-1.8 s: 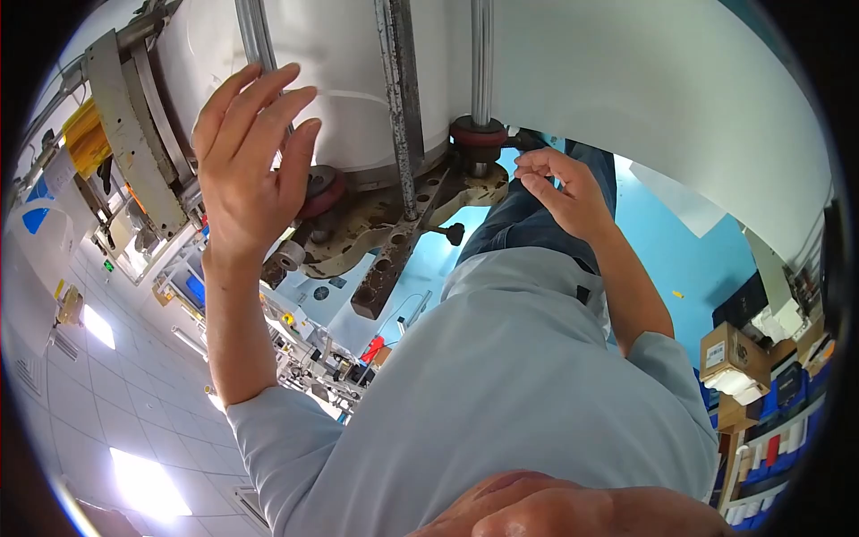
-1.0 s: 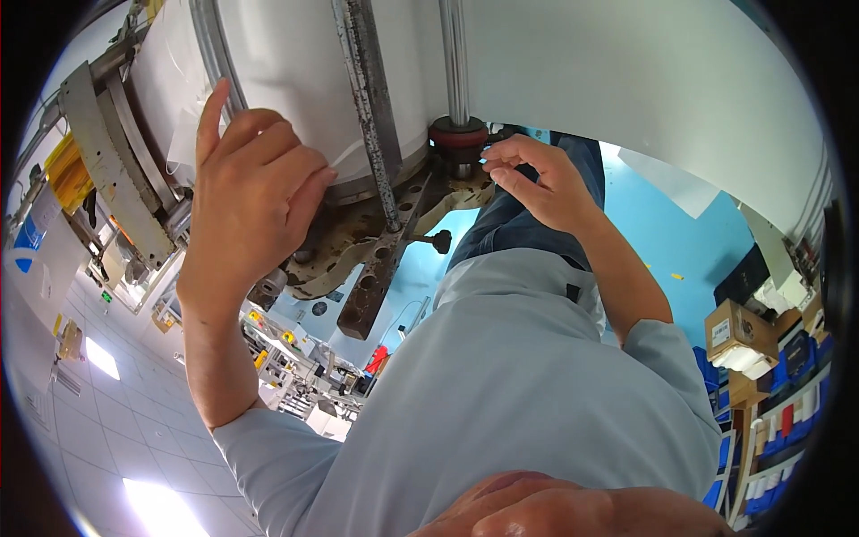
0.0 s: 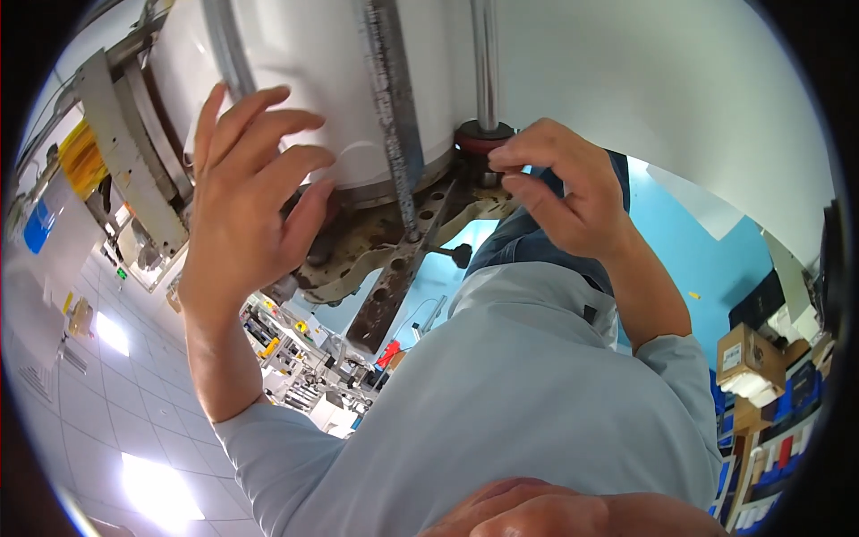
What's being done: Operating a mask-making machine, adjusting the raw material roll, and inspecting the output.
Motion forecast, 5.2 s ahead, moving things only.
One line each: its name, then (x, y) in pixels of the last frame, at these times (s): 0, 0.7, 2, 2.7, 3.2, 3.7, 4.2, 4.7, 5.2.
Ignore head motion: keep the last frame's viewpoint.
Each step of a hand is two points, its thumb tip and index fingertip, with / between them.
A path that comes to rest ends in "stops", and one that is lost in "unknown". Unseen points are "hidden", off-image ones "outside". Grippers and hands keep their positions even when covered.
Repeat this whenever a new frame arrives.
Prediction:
tangle of white paper strips: (346, 148) (321, 150) (254, 179) (286, 129) (297, 173) (340, 167) (294, 132) (295, 165) (264, 88)
left hand: (310, 180)/(316, 162) (305, 177)/(306, 166) (217, 165)/(220, 154) (276, 191)/(281, 178) (285, 203)/(289, 178) (310, 179)/(314, 161) (300, 175)/(312, 152) (293, 182)/(312, 161) (226, 125)/(226, 103)
right hand: (515, 180)/(502, 162) (352, 146)/(347, 153) (350, 232)/(337, 209) (331, 208)/(322, 192) (353, 222)/(330, 194) (389, 260)/(369, 252) (493, 107)/(485, 61) (327, 163)/(304, 155) (371, 152)/(362, 163)

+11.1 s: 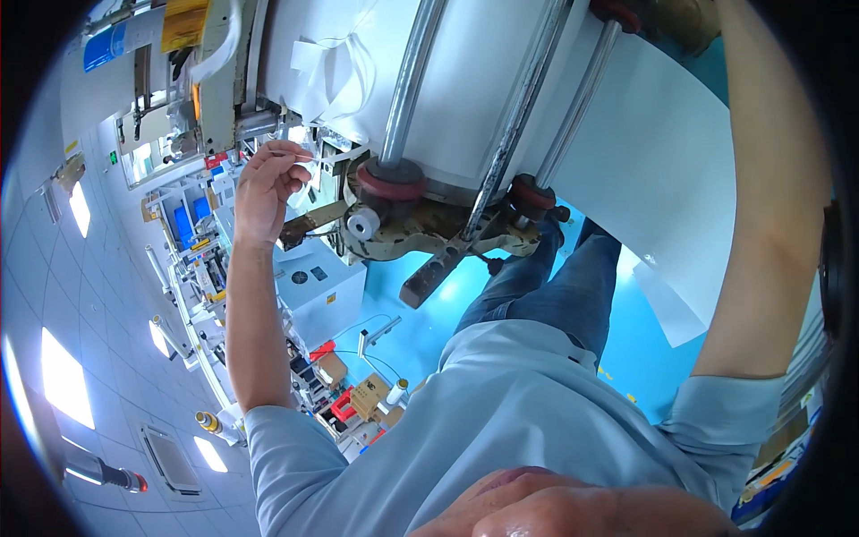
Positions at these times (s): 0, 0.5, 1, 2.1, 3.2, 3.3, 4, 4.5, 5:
tangle of white paper strips: (342, 87) (328, 101) (320, 124) (371, 58) (419, 69) (418, 69) (404, 82) (391, 86) (389, 86)
left hand: (286, 156)/(296, 148) (297, 159)/(302, 153) (302, 156)/(312, 141) (307, 114)/(313, 87) outside outside outside outside outside

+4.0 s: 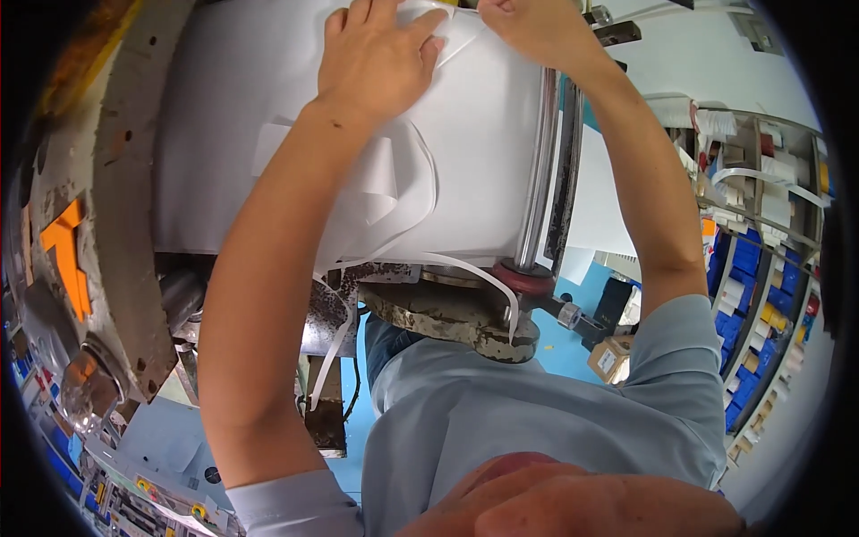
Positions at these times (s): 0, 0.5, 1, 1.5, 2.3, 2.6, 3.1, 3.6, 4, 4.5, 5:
tangle of white paper strips: (423, 181) (422, 187) (424, 188) (423, 190) (421, 186) (420, 178) (413, 173) (411, 172) (399, 163) (371, 199) (348, 224)
left hand: (438, 43)/(442, 12) (435, 44)/(439, 15) (435, 44)/(440, 13) (434, 43)/(440, 14) (419, 41)/(428, 15) (419, 39)/(428, 12) (415, 38)/(429, 15) (415, 37)/(430, 11) (379, 24)/(384, 13) (373, 115)/(354, 126) (333, 157)/(299, 171)
right hand: (495, 5)/(501, 16) (491, 6)/(493, 13) (488, 9)/(492, 18) (499, 11)/(504, 23) (487, 10)/(491, 20) (472, 32)/(470, 25) (474, 21)/(474, 17) (465, 34)/(467, 27) (438, 69)/(431, 44) (413, 28)/(408, 27) outside

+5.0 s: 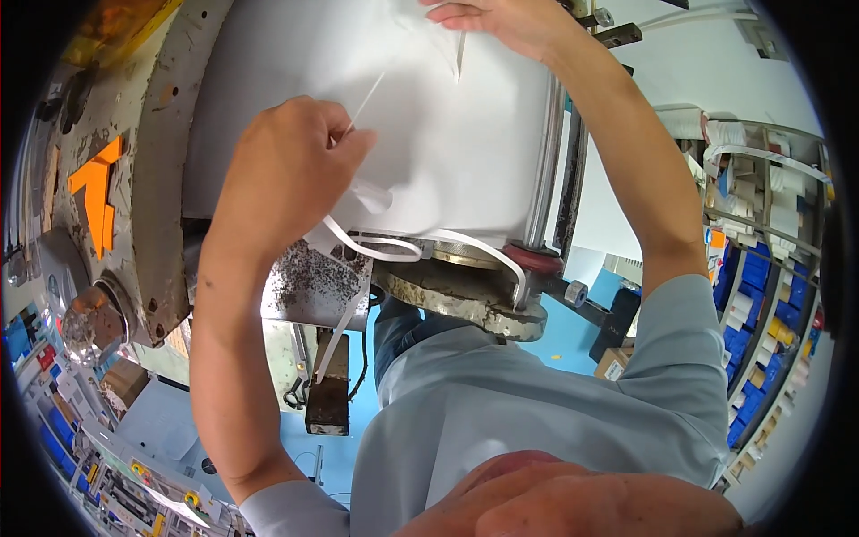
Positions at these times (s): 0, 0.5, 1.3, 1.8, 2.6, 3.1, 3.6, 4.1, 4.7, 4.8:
tangle of white paper strips: (369, 195) (365, 202) (372, 259) (386, 222) (369, 209) (385, 188) (400, 196) (438, 164) (394, 171) (399, 188)
left hand: (361, 128)/(328, 141) (340, 113)/(316, 128) (352, 122)/(325, 138) (375, 165)/(347, 119) (343, 137)/(326, 132) (223, 162)/(278, 181) (240, 178)/(306, 195) (429, 71)/(420, 89) (365, 53)/(378, 71) (365, 69)/(360, 73)
right hand: outside (419, 88)/(415, 94) (453, 312)/(473, 281) (404, 148)/(375, 101) (372, 181)/(376, 164) (403, 133)/(406, 129) (461, 111)/(446, 104) (449, 112)/(439, 107) (415, 139)/(420, 131) (424, 135)/(427, 127)

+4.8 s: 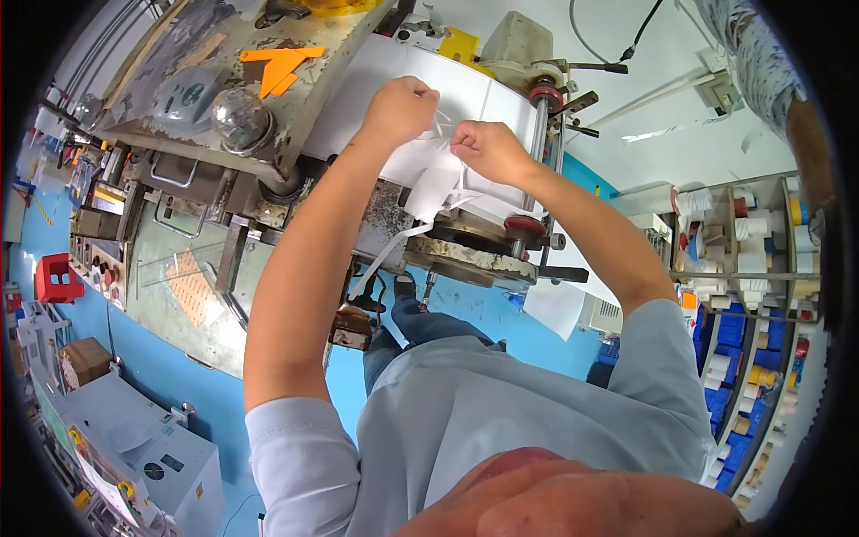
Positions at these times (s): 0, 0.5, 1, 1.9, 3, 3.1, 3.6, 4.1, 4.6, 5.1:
tangle of white paper strips: (436, 177) (437, 168) (464, 164) (422, 193) stops
metal die plate with handle: (181, 215) (181, 215) (181, 215) (181, 215) (188, 201) (194, 200) (207, 195) (206, 195) (205, 197) (195, 210)
left hand: (436, 94)/(429, 99) (399, 144)/(398, 133) (439, 179)/(432, 157) (191, 289)/(194, 281) (201, 247)/(197, 215) (206, 244)/(204, 212) (209, 225)/(213, 212) (207, 222)/(209, 207) (205, 231)/(206, 213) (198, 245)/(199, 227)
right hand: (456, 149)/(458, 145) (510, 138)/(504, 138) (534, 157)/(529, 152) (310, 410)/(294, 391) (286, 199)/(267, 202) (281, 200)/(263, 204) (218, 226)/(222, 216) (211, 228)/(220, 217) (209, 230)/(218, 218) (203, 249)/(210, 236)

